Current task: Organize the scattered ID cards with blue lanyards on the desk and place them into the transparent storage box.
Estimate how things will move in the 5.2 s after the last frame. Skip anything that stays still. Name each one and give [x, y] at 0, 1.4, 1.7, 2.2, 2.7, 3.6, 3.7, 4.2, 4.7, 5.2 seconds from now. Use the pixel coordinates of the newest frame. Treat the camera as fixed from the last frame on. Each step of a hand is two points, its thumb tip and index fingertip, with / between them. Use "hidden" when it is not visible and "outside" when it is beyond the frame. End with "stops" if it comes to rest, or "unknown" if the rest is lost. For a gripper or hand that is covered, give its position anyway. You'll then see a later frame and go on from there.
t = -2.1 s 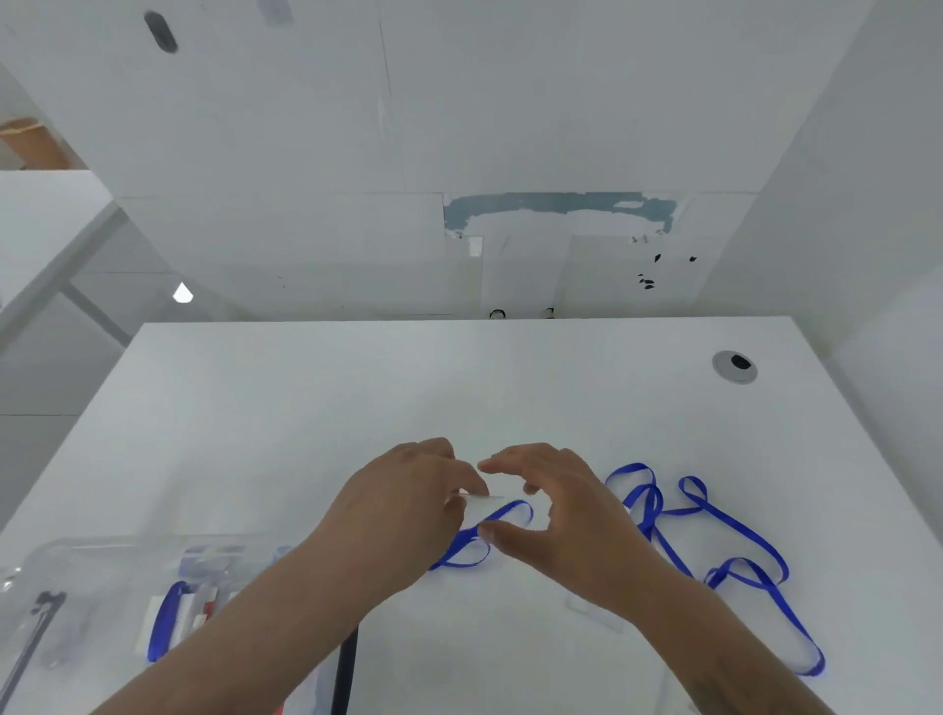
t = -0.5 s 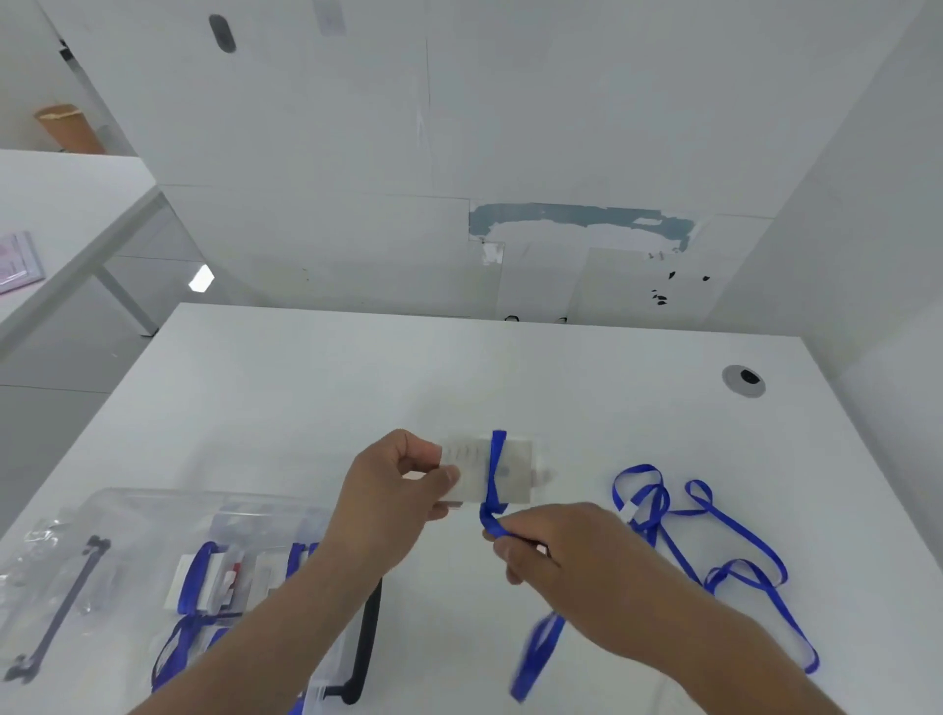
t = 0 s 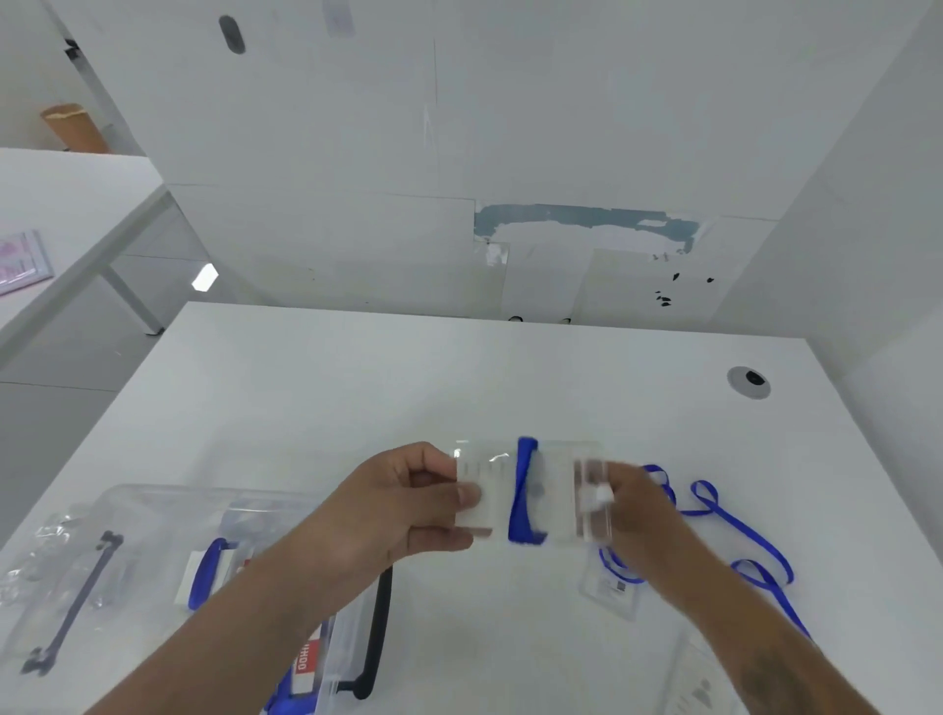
ID card with blue lanyard: [528, 491] [205, 644] [196, 662] [199, 659] stops
ID card with blue lanyard: [700, 684] [700, 684] [700, 684] [700, 684] [700, 684] [715, 643] [714, 627] [685, 516] [638, 465] [613, 486]
left hand: [479, 497]/[468, 488] [166, 594]/[197, 593] [160, 606]/[177, 599] [326, 515]/[333, 518] [625, 605]/[625, 590] [702, 631]/[664, 608] [685, 605]/[665, 591] [661, 524]/[671, 506] [599, 452]/[624, 448] [578, 478]/[599, 470]
right hand: [544, 504]/[544, 507] [205, 613]/[206, 594] [189, 612]/[206, 614] [334, 555]/[349, 540] [700, 634]/[703, 604] [752, 615]/[758, 605] [763, 601]/[775, 597] [767, 523]/[766, 528] [615, 548]/[607, 561] [623, 504]/[632, 535]

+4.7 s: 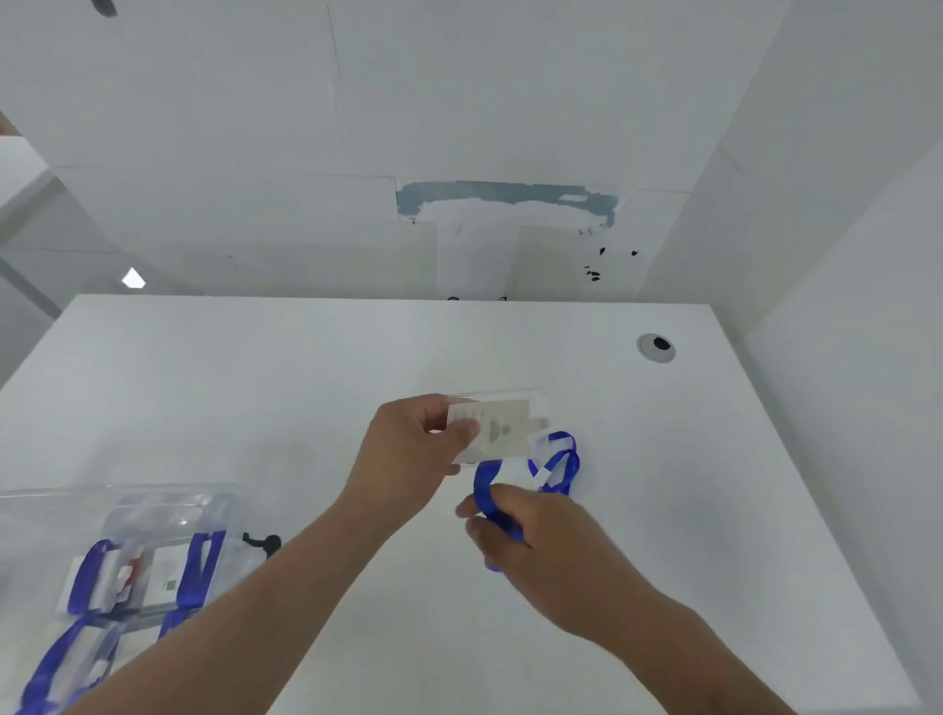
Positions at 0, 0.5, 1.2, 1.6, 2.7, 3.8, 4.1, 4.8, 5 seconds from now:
ID card with blue lanyard: [498, 427] [467, 449] [331, 470] [96, 530] [144, 649] [143, 658] stops
ID card with blue lanyard: [523, 529] [523, 529] [523, 529] [523, 529] [523, 529] [523, 529] [525, 542] [485, 434] [498, 421]
left hand: [466, 418]/[486, 412] [424, 443]/[445, 434] [268, 475]/[289, 459] [83, 506]/[88, 516] [110, 615]/[138, 587] [506, 513]/[502, 492] [514, 541]/[500, 500] [467, 431]/[475, 422] [478, 417]/[488, 403]
right hand: [473, 510]/[470, 523] [490, 467]/[488, 496] [369, 493]/[347, 526] [75, 558]/[124, 559] [192, 600]/[156, 617] [541, 507]/[529, 476] [537, 521]/[519, 475] [595, 485]/[577, 437] [529, 434]/[520, 411]

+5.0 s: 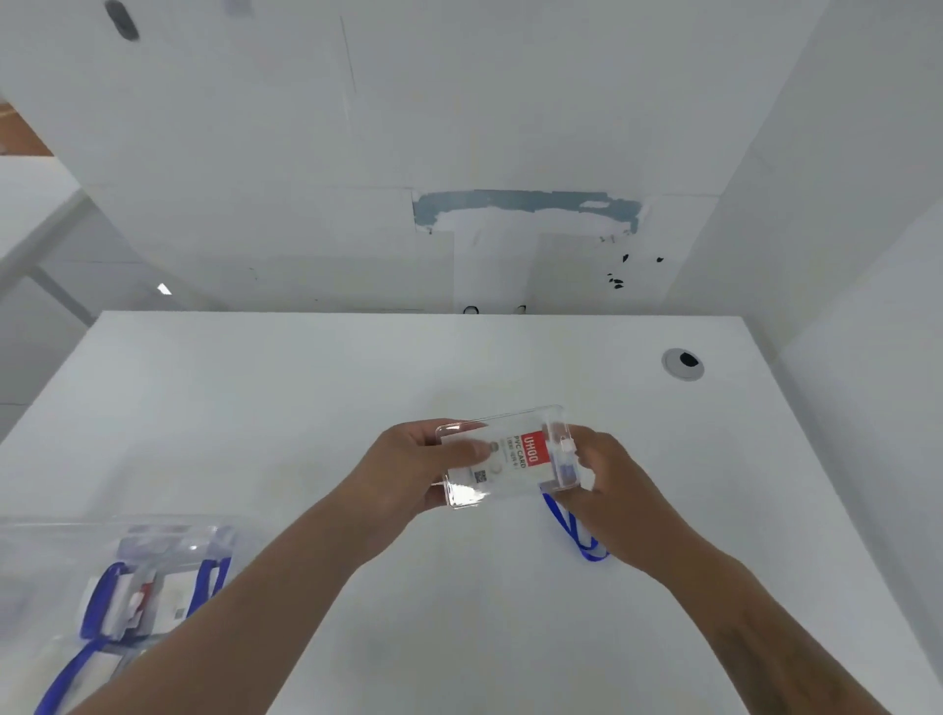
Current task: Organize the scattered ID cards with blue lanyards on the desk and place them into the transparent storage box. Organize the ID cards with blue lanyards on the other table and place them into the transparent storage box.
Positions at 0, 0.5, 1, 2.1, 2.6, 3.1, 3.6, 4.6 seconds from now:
ID card with blue lanyard: [508, 457] [420, 489] [278, 476] [11, 654] [132, 611] [154, 607] outside hidden
left hand: [487, 454]/[498, 438] [422, 471]/[436, 473] [272, 464]/[279, 457] [24, 629]/[30, 623] [117, 585]/[119, 587] [144, 575]/[151, 551] [5, 623]/[29, 561] unknown
right hand: [542, 470]/[532, 446] [443, 472]/[449, 484] [288, 565]/[274, 585] [21, 653]/[34, 635] [173, 595]/[165, 585] [168, 600]/[165, 590] [18, 633]/[76, 547] unknown

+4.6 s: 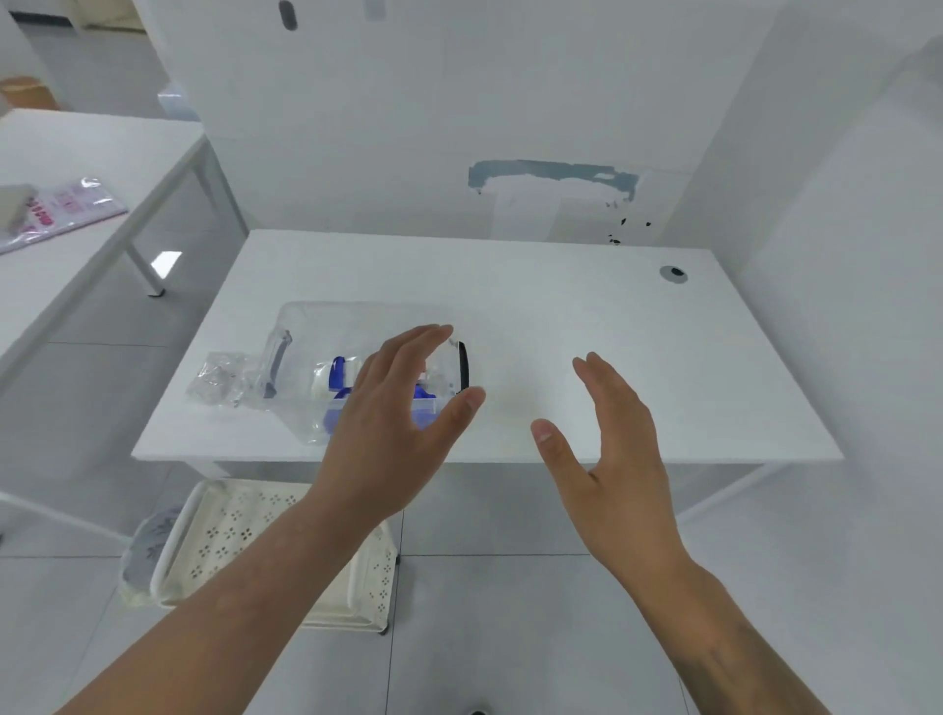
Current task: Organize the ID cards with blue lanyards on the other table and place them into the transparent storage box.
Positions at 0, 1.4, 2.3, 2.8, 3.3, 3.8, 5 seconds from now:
left hand: [478, 391]/[451, 326] outside outside outside outside outside outside
right hand: [542, 422]/[576, 357] outside outside outside outside outside outside

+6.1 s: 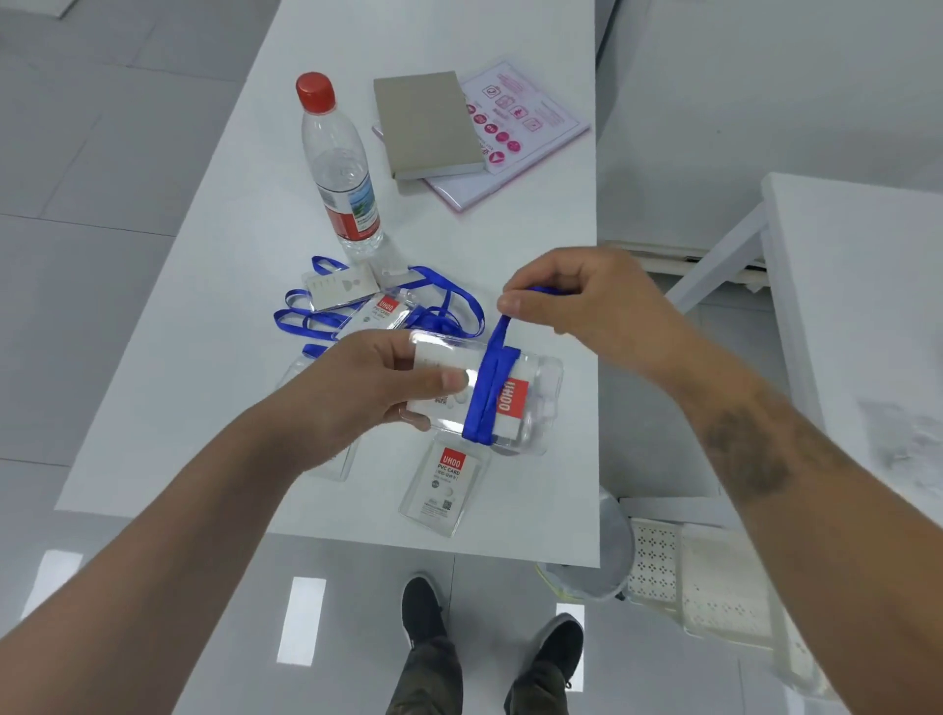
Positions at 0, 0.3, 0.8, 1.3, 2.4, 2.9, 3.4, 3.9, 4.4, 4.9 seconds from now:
ID card with blue lanyard: [483, 392] [449, 331] [488, 403] [607, 407] outside outside outside outside stops
left hand: [465, 374]/[469, 366] [438, 329]/[433, 320] [474, 388]/[472, 383] [575, 396]/[585, 398] outside outside outside outside outside [914, 520]/[860, 469]
right hand: [499, 300]/[502, 298] [481, 404]/[469, 441] [507, 385]/[544, 382] [652, 391]/[661, 364] outside outside outside outside outside outside

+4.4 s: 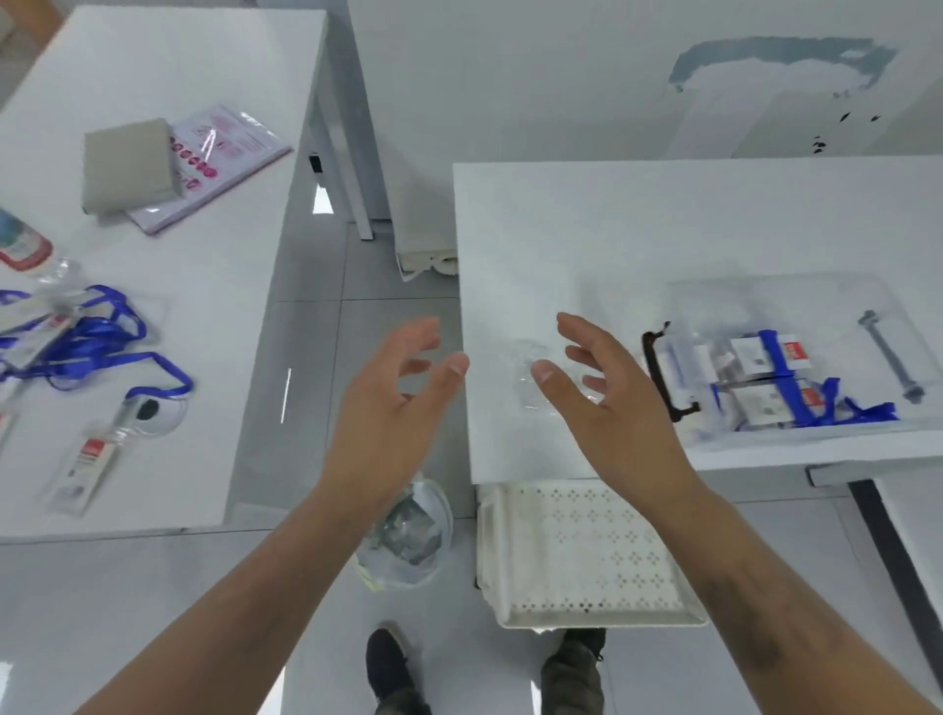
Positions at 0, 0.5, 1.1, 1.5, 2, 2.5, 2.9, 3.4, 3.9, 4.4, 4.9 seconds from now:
ID card with blue lanyard: [83, 470] [83, 470] [83, 470] [79, 461] [61, 435] outside outside outside outside [35, 408] [319, 411]
left hand: [457, 352]/[442, 318] [294, 407]/[290, 378] [66, 457]/[53, 431] [64, 477]/[51, 438] [20, 449]/[9, 449] outside outside outside outside outside [271, 417]/[273, 414]
right hand: [543, 360]/[558, 313] [380, 400]/[406, 349] [113, 440]/[135, 403] [67, 454]/[66, 407] [66, 418]/[77, 416] outside outside outside outside [18, 361]/[56, 360] [329, 380]/[350, 380]

